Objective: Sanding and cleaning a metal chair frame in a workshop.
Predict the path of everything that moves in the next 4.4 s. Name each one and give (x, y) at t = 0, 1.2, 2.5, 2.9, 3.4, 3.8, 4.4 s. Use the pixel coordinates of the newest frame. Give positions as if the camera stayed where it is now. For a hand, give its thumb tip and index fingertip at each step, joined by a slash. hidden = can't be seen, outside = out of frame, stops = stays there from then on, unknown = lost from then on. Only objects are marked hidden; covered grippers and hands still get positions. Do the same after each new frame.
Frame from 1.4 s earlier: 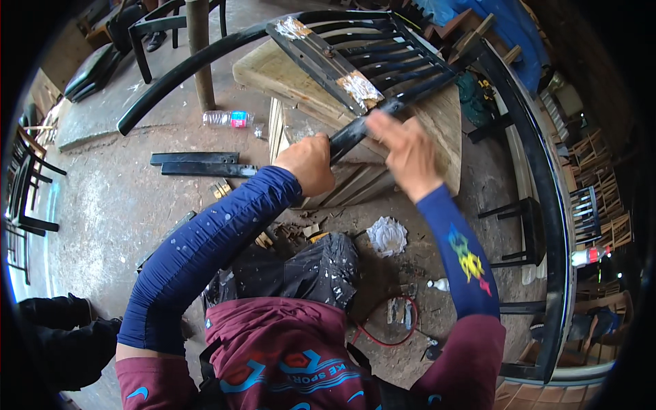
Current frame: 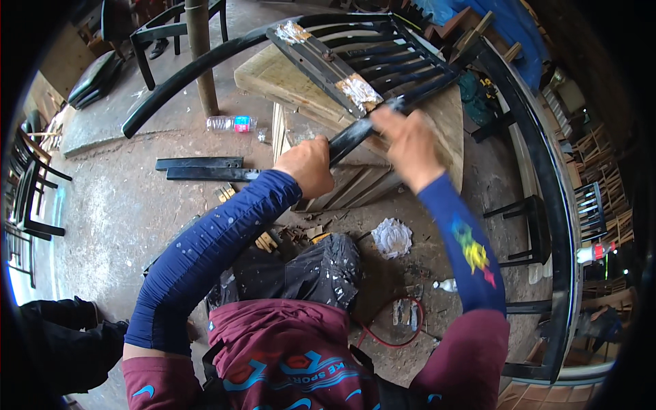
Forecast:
black slatted chair back frame: (326, 70) (323, 67) (321, 70) (325, 70) (324, 69) (298, 83) (374, 98)
grey sandpaper piece: (381, 115) (381, 115) (375, 119) (382, 118) (546, 237) (418, 193) (377, 319)
left hand: (322, 173)/(314, 155) (320, 168)/(313, 152) (320, 171)/(314, 153) (315, 172)/(312, 158) (316, 169)/(313, 156) (309, 162)/(293, 162) (345, 164)/(333, 165)
right hand: (397, 130)/(373, 117) (386, 133)/(365, 122) (394, 141)/(364, 126) (396, 138)/(372, 123) (478, 184)/(471, 165) (426, 196)/(424, 185) (384, 318)/(390, 319)

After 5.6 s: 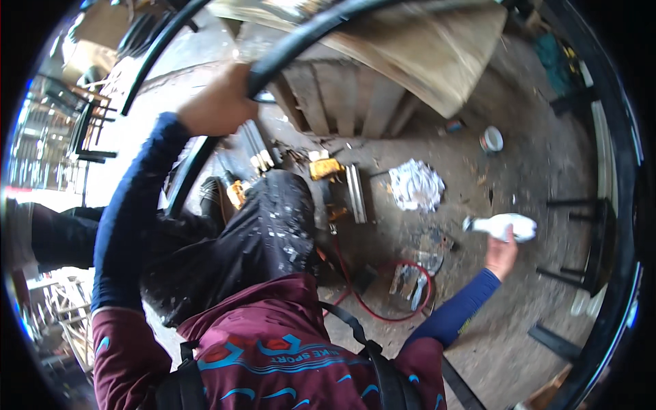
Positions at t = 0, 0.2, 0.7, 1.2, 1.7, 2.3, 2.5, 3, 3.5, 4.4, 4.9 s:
black slatted chair back frame: (282, 8) outside (227, 1) (221, 9) (222, 11) (221, 10) (219, 7) (217, 6) (213, 14) (220, 7) (216, 6)
white plastic squeeze bottle: (504, 227) hidden hidden hidden outside outside outside hidden hidden outside outside
left hand: (254, 105)/(256, 72) (254, 107)/(261, 84) (256, 134)/(271, 120) (257, 128)/(267, 120) (259, 126)/(266, 119) stops

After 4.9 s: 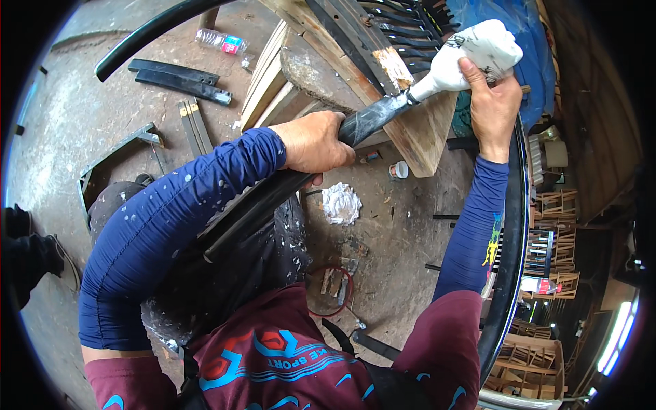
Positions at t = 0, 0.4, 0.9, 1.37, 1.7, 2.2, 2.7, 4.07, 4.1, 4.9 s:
black slatted chair back frame: (359, 35) (356, 35) (354, 37) (359, 38) (358, 38) (373, 55) (408, 82) (389, 73) stops
white plastic squeeze bottle: (472, 58) (486, 76) (483, 75) (485, 100) (482, 97) (505, 108) (577, 188) outside outside outside
left hand: (351, 156)/(342, 147) (353, 158)/(341, 148) (353, 158)/(342, 149) (350, 159)/(340, 150) (351, 159)/(340, 149) (371, 186)/(359, 162) (378, 204)/(367, 167) (279, 110)/(268, 84) (279, 110)/(267, 84) (277, 109)/(268, 79)
right hand: (461, 60)/(471, 50) (486, 71)/(495, 62) (487, 72)/(494, 66) (487, 94)/(495, 90) (483, 91)/(497, 84) (511, 106)/(514, 101) (582, 196)/(579, 178) outside outside outside

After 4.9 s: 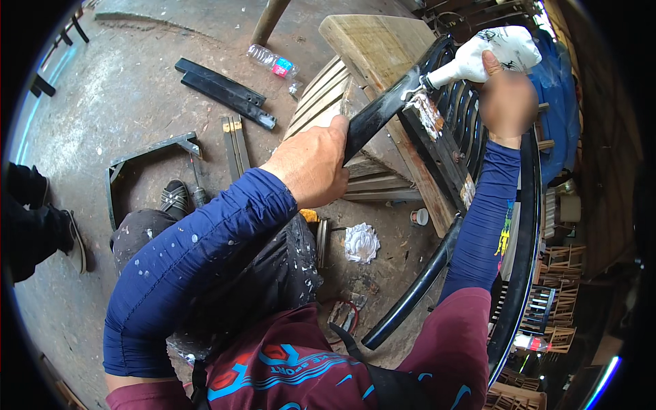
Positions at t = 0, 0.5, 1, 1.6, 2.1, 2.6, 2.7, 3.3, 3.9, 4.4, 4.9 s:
black slatted chair back frame: (443, 154) (443, 154) (445, 155) (443, 151) (444, 157) (444, 155) (444, 154) (444, 153) (457, 167) (463, 169) (508, 153)
white plastic squeeze bottle: (490, 56) (479, 58) (477, 49) (484, 73) (475, 83) (478, 79) (475, 74) (502, 61) (522, 86) (531, 95) (541, 257)
left hand: (337, 168)/(333, 136) (336, 170)/(332, 136) (338, 168)/(333, 135) (337, 169)/(330, 137) (335, 167)/(331, 131) (336, 167)/(331, 134) (335, 166)/(330, 132) (342, 170)/(333, 138) (380, 199)/(378, 177) (391, 192)/(387, 168) (475, 50)/(464, 61)
right hand: (483, 54)/(494, 46) (475, 53)/(485, 42) (477, 56)/(479, 41) (482, 81)/(490, 60) (474, 91)/(486, 70) (477, 84)/(487, 66) (470, 83)/(479, 63) (504, 67)/(511, 54) (534, 84)/(528, 72) (538, 97)/(540, 90) (555, 268)/(551, 249)

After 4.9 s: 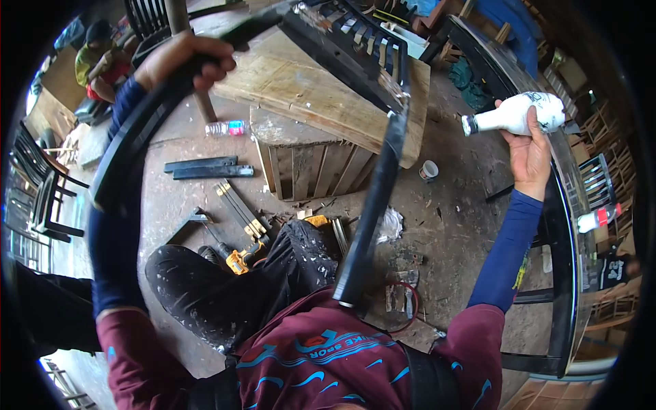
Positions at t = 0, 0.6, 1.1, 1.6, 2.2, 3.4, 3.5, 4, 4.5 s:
black slatted chair back frame: (343, 59) (386, 60) (387, 62) (382, 57) (370, 57) (375, 77) (383, 76) (327, 87) (330, 100)
white plastic squeeze bottle: (519, 115) outside outside outside outside outside outside (515, 122) (483, 141)
left hand: (229, 48)/(234, 58) (323, 38)/(308, 23) (345, 40)/(327, 30) (324, 34)/(312, 29) (318, 40)/(307, 36) (339, 32)/(332, 47) (339, 34)/(330, 44) (212, 133)/(207, 123) (339, 192)/(312, 164)

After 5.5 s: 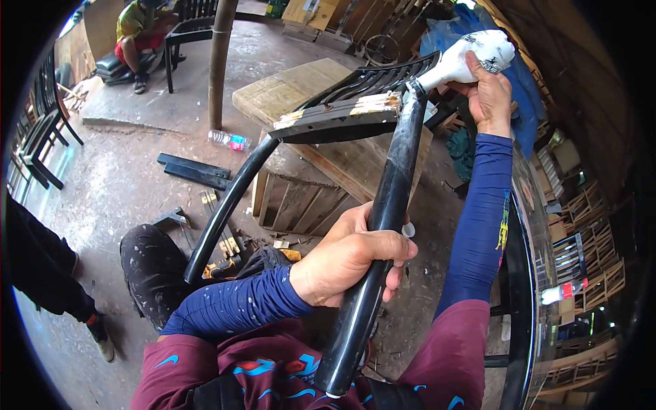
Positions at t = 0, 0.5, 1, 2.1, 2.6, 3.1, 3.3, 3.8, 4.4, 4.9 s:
black slatted chair back frame: (338, 118) (330, 120) (332, 122) (335, 121) (338, 138) (348, 157) (348, 158) (349, 158) (359, 165) (347, 177)
white plastic squeeze bottle: (469, 59) (472, 58) (467, 57) (456, 44) (457, 84) (457, 153) (450, 161) (420, 147) (472, 208) (384, 329)
left hand: (416, 248)/(410, 223) (411, 252)/(407, 225) (414, 254)/(409, 228) (411, 257)/(406, 229) (407, 273)/(398, 250) (373, 282)/(368, 264) (369, 283)/(364, 264) (369, 283)/(364, 264) (370, 284)/(363, 266) (361, 232)/(351, 227)
right hand: (468, 53)/(468, 50) (471, 54)/(468, 48) (468, 54)/(465, 46) (448, 43)/(453, 36) (449, 84)/(451, 78) (450, 154)/(453, 147) (437, 165)/(443, 157) (412, 161)/(417, 147) (468, 208)/(467, 202) (389, 320)/(387, 325)

